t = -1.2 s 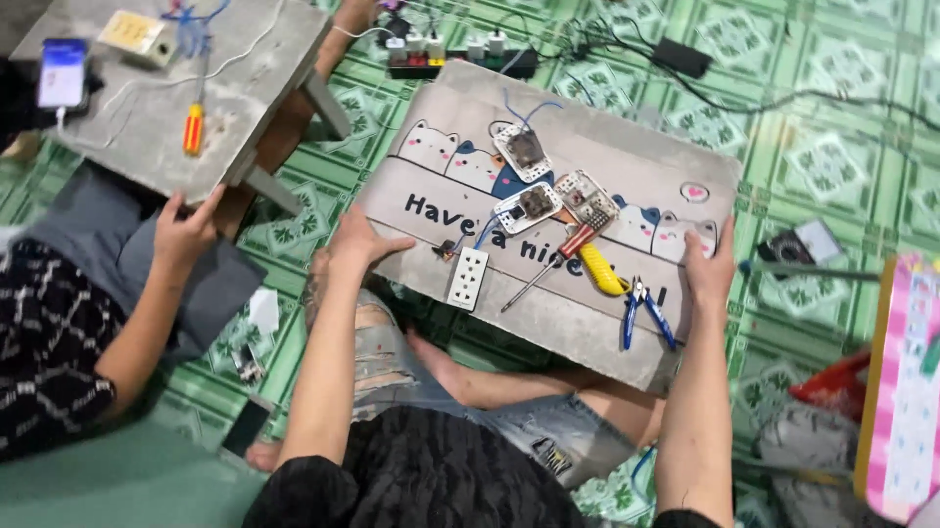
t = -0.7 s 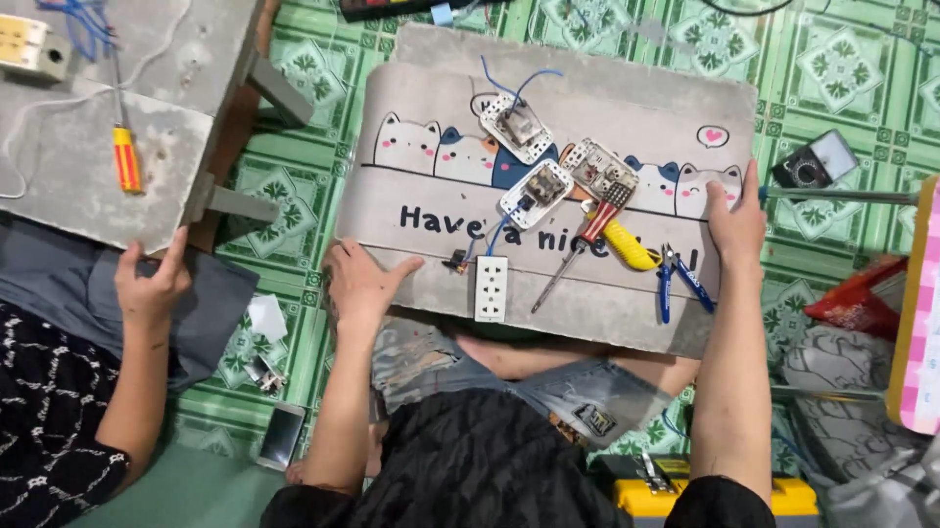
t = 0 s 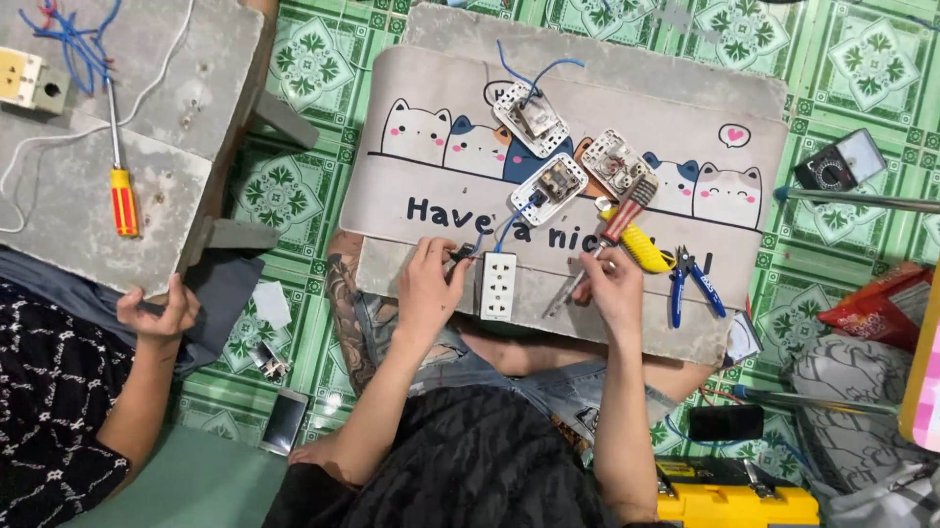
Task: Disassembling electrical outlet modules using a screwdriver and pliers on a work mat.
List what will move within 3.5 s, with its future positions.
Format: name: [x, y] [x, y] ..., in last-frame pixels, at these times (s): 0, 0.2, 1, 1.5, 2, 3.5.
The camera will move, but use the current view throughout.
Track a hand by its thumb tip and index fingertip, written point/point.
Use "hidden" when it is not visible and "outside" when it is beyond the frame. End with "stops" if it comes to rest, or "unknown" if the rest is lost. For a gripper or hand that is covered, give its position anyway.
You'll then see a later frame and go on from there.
screwdriver with American flag handle: [604, 242] [635, 247] [677, 270] [681, 279] [683, 297] [686, 286]
left hand: [465, 261]/[452, 249] [460, 240]/[452, 232] [468, 214]/[473, 216] [476, 229]/[475, 226] [479, 239]/[481, 238] [416, 211]/[414, 213]
right hand: [586, 256]/[587, 265] [613, 261]/[606, 263] [603, 274]/[620, 266] [610, 275]/[634, 269] [585, 280]/[597, 285] [601, 278]/[610, 282]

